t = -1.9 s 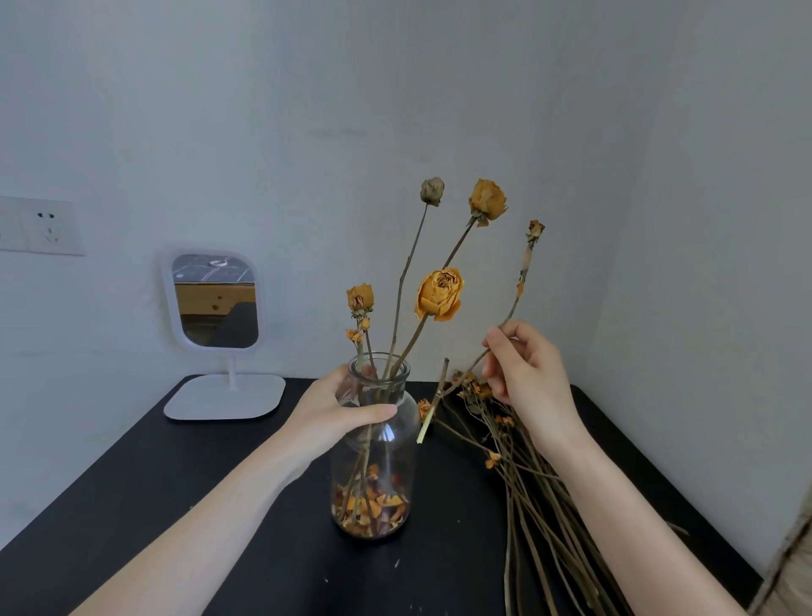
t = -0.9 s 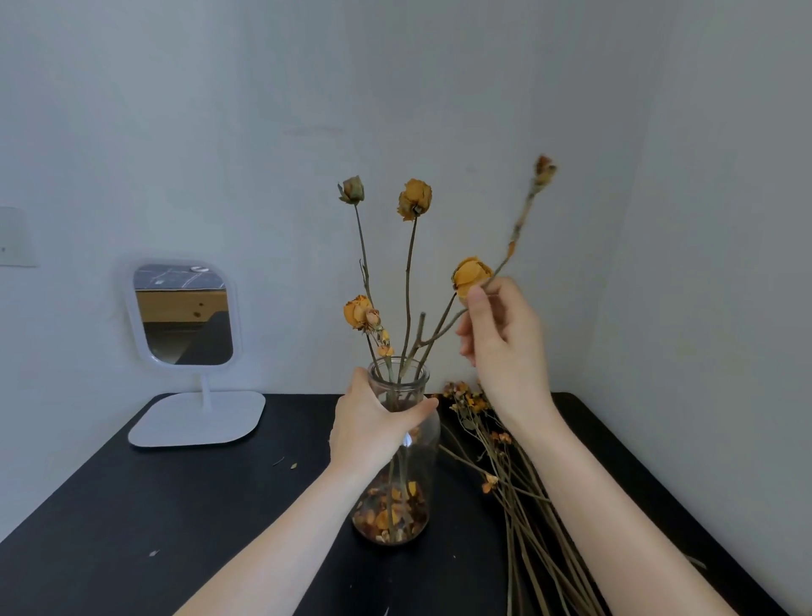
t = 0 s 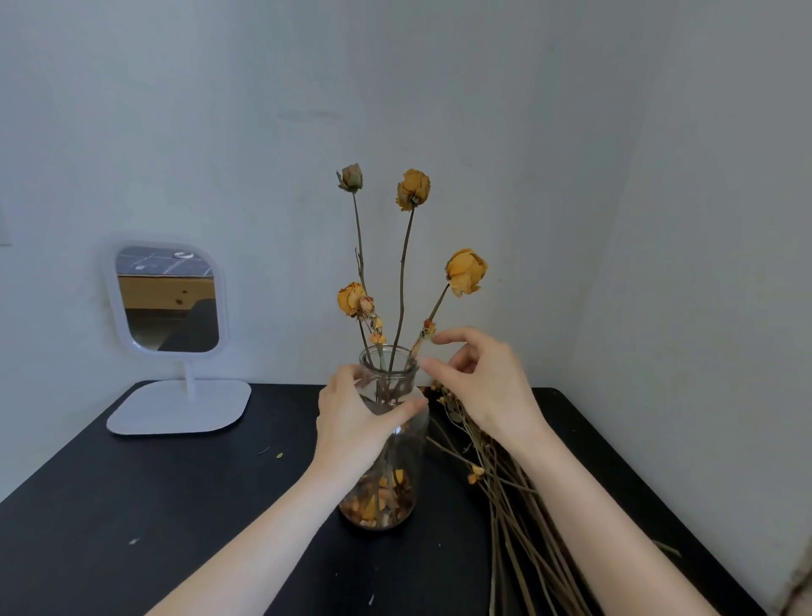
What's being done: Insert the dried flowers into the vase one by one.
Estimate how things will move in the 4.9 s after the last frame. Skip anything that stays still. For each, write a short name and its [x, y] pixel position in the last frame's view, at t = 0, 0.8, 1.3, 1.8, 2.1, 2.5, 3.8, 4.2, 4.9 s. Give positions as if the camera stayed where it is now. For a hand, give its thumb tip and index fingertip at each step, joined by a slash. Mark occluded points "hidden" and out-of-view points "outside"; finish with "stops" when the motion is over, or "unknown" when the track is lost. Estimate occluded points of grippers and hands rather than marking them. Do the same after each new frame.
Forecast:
dried stem with two orange-red blooms: hidden hidden hidden [491, 455] [482, 466] [477, 450] [240, 158] [315, 258] [376, 387]
dried pink rose spray: hidden hidden hidden hidden hidden [499, 500] [501, 304] stops
long-stemmed dried yellow-brown rose: [514, 484] [541, 497] [555, 495] [570, 479] [575, 487] [545, 493] stops
left hand: [429, 398]/[379, 368] [500, 487]/[485, 495] [503, 476]/[498, 492] [502, 447]/[503, 462] [480, 454]/[480, 473] [480, 438]/[480, 455] [233, 140]/[266, 162] [307, 246]/[328, 258] [372, 371]/[343, 352]
right hand: [422, 356]/[428, 335] [538, 492]/[535, 485] [538, 495]/[538, 494] [549, 481]/[551, 483] [552, 489]/[555, 489] [500, 486]/[513, 487] [500, 315]/[490, 323] stops

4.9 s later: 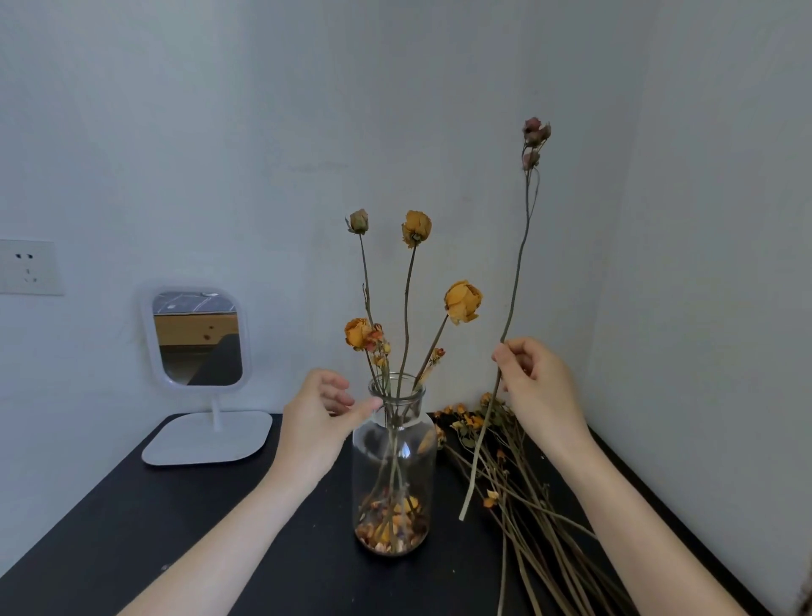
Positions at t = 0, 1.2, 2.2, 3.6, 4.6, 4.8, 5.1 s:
dried pink rose spray: [507, 328] [494, 270] [443, 331] [437, 335] stops
long-stemmed dried yellow-brown rose: [516, 498] [516, 498] [516, 498] [554, 505] [571, 469] [571, 465] [565, 468]
thin crooked stem with tiny yellow bud: hidden hidden hidden [514, 531] [502, 496] stops
left hand: [380, 398]/[353, 382] [418, 427]/[386, 396] [413, 421]/[388, 393] [511, 519]/[506, 542] [495, 479]/[500, 497] [495, 477]/[498, 504] [494, 479]/[507, 496]
right hand: [496, 344]/[489, 350] [426, 334]/[426, 340] [440, 315]/[437, 328] [558, 511]/[563, 515] [565, 472]/[562, 489] [565, 468]/[562, 484] [560, 472]/[555, 488]

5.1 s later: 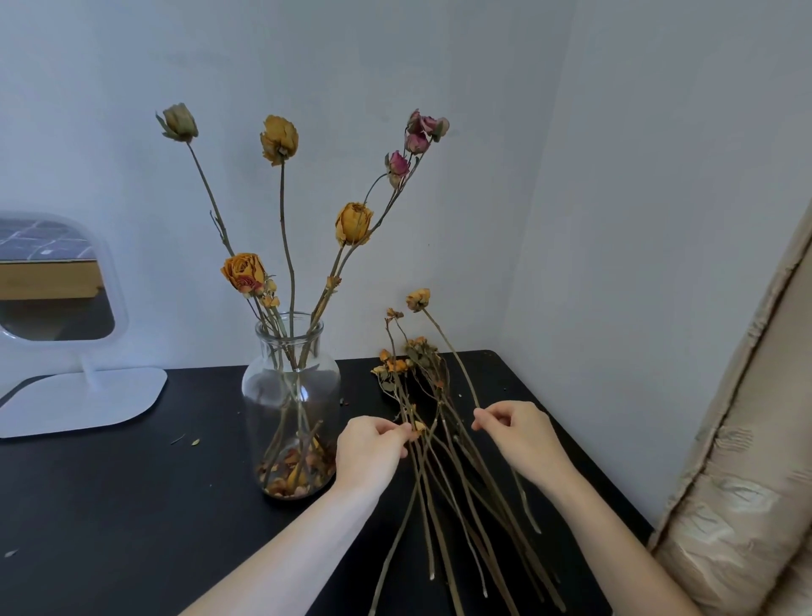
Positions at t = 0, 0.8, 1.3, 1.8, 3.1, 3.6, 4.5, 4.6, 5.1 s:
long-stemmed dried yellow-brown rose: [477, 405] [475, 410] [474, 414] [477, 414] [484, 394] [455, 303] [440, 315] [437, 315] [440, 257]
dried stem with small pale yellow flower: hidden hidden [437, 507] [446, 501] [442, 443] [224, 285] [286, 335] [285, 339] [284, 371]
thin crooked stem with tiny yellow bud: [412, 438] [387, 447] [347, 461] stops
left hand: [408, 421]/[420, 436] [396, 431]/[394, 452] [409, 461]/[392, 456] [450, 470]/[432, 479] [444, 413]/[450, 422] [220, 251]/[220, 238] [287, 289]/[292, 281] [288, 293]/[293, 290] [317, 371]/[256, 338]
right hand: [473, 409]/[466, 425] [471, 411]/[466, 430] [471, 417]/[464, 435] [474, 417]/[467, 434] [478, 395]/[471, 413] [448, 319]/[433, 336] [433, 334]/[421, 345] [429, 335]/[417, 347] [425, 286]/[408, 298]

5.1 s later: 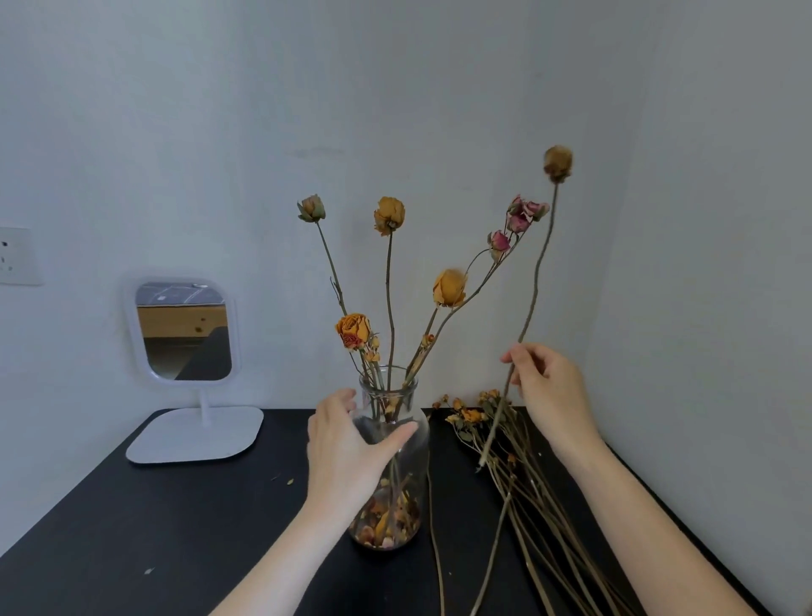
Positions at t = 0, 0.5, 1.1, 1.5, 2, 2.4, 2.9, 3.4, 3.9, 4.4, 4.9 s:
clear glass vase: [391, 464] [381, 464] [376, 464] [375, 465] [371, 463] stops
long-stemmed dried yellow-brown rose: [529, 318] [558, 220] [479, 235] [428, 278] [419, 323] [400, 346] [381, 366] stops
thin crooked stem with tiny yellow bud: [431, 521] [431, 521] [431, 521] [431, 521] [431, 521] [431, 521] [431, 521] [431, 521] [434, 537] [428, 520] [415, 521]
dried stem with dark red bud: [509, 495] [509, 495] [509, 495] [509, 495] [509, 495] [509, 495] [509, 495] [509, 495] [498, 530] [517, 508] [538, 508]
left hand: [412, 421]/[356, 387] [407, 414]/[390, 385] [400, 417]/[371, 370] [404, 413]/[368, 370] [394, 413]/[366, 378] [395, 408]/[369, 376] [398, 409]/[369, 366] [448, 528]/[429, 553] [441, 531]/[431, 543] [428, 517]/[423, 532] [416, 526]/[408, 545]
right hand: [514, 345]/[498, 356] [498, 288]/[476, 299] [431, 325]/[416, 339] [399, 343]/[393, 356] [402, 320]/[391, 333] [387, 345]/[383, 362] [368, 361]/[363, 368] [515, 458]/[511, 455] [476, 528]/[500, 545] [513, 496]/[514, 518] [533, 481]/[527, 505]

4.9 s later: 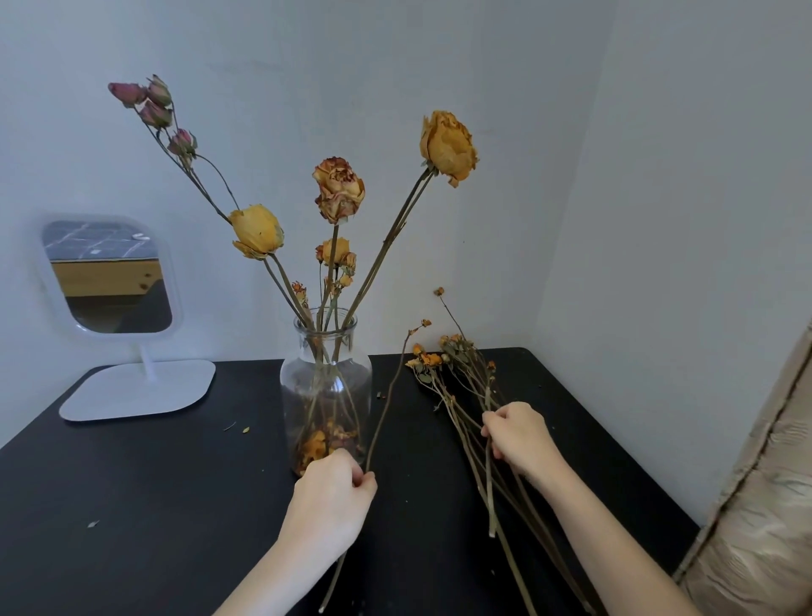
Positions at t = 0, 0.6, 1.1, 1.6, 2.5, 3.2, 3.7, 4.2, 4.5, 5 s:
thin crooked stem with tiny yellow bud: [369, 457] [378, 459] [358, 446] [370, 364] [59, 134] [279, 205] [285, 256] [299, 271] [316, 291] [316, 291]
dried stem with dark red bud: [488, 438] [494, 441] [474, 410] [487, 358] [463, 343] [451, 357] [450, 366] [445, 368] [450, 361] [505, 249]
left hand: [370, 462]/[362, 480] [382, 468]/[375, 483] [358, 455]/[341, 464] [278, 497]/[252, 517] [162, 210]/[178, 209] [295, 271]/[302, 274] [298, 258]/[312, 267] [299, 258]/[317, 269] [259, 299]/[286, 299] [357, 345]/[323, 327]
right hand: [485, 414]/[478, 437] [475, 430]/[487, 445] [468, 385]/[460, 403] [482, 344]/[464, 363] [450, 347]/[439, 372] [440, 359]/[431, 379] [441, 362]/[432, 383] [436, 367]/[427, 383] [444, 351]/[432, 368] [482, 253]/[458, 269]

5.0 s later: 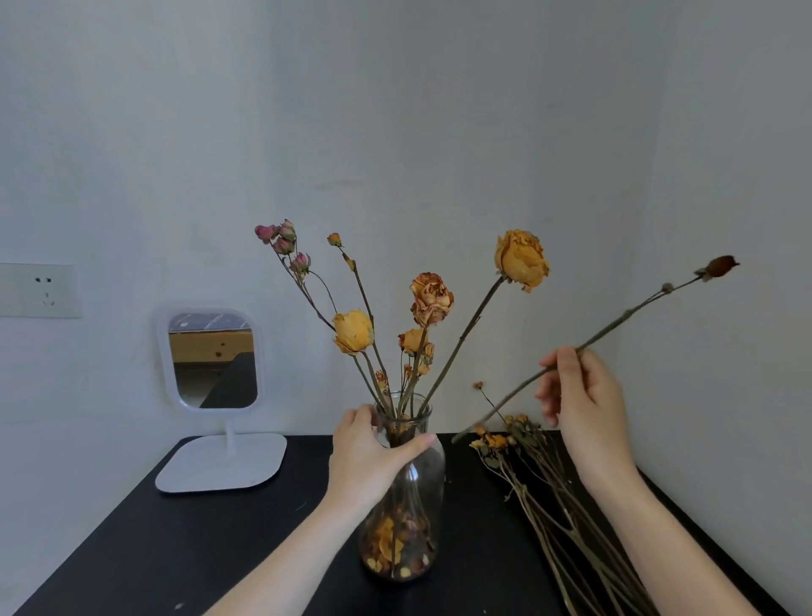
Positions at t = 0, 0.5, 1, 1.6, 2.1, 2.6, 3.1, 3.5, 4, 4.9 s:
dried stem with dark red bud: [584, 347] [554, 308] [428, 357] [414, 400] [403, 426] [399, 432] stops
branched dried stem with small yellow buds: hidden hidden hidden hidden hidden hidden [604, 551] [604, 551] [606, 542] [617, 533]
left hand: [433, 433]/[397, 411] [418, 443]/[403, 414] [427, 440]/[406, 409] [422, 443]/[403, 412] [419, 447]/[401, 410] [398, 439]/[361, 401] [528, 555]/[517, 559] [566, 571]/[551, 582] [578, 520]/[567, 540] [532, 515]/[529, 537]
right hand: [559, 348]/[534, 363] [514, 322]/[489, 341] [416, 359]/[410, 367] [401, 379]/[408, 382] [388, 394]/[394, 385] [431, 427]/[431, 408] [586, 517]/[590, 515] [603, 545]/[610, 539] [598, 539]/[601, 542] [616, 529]/[614, 535]

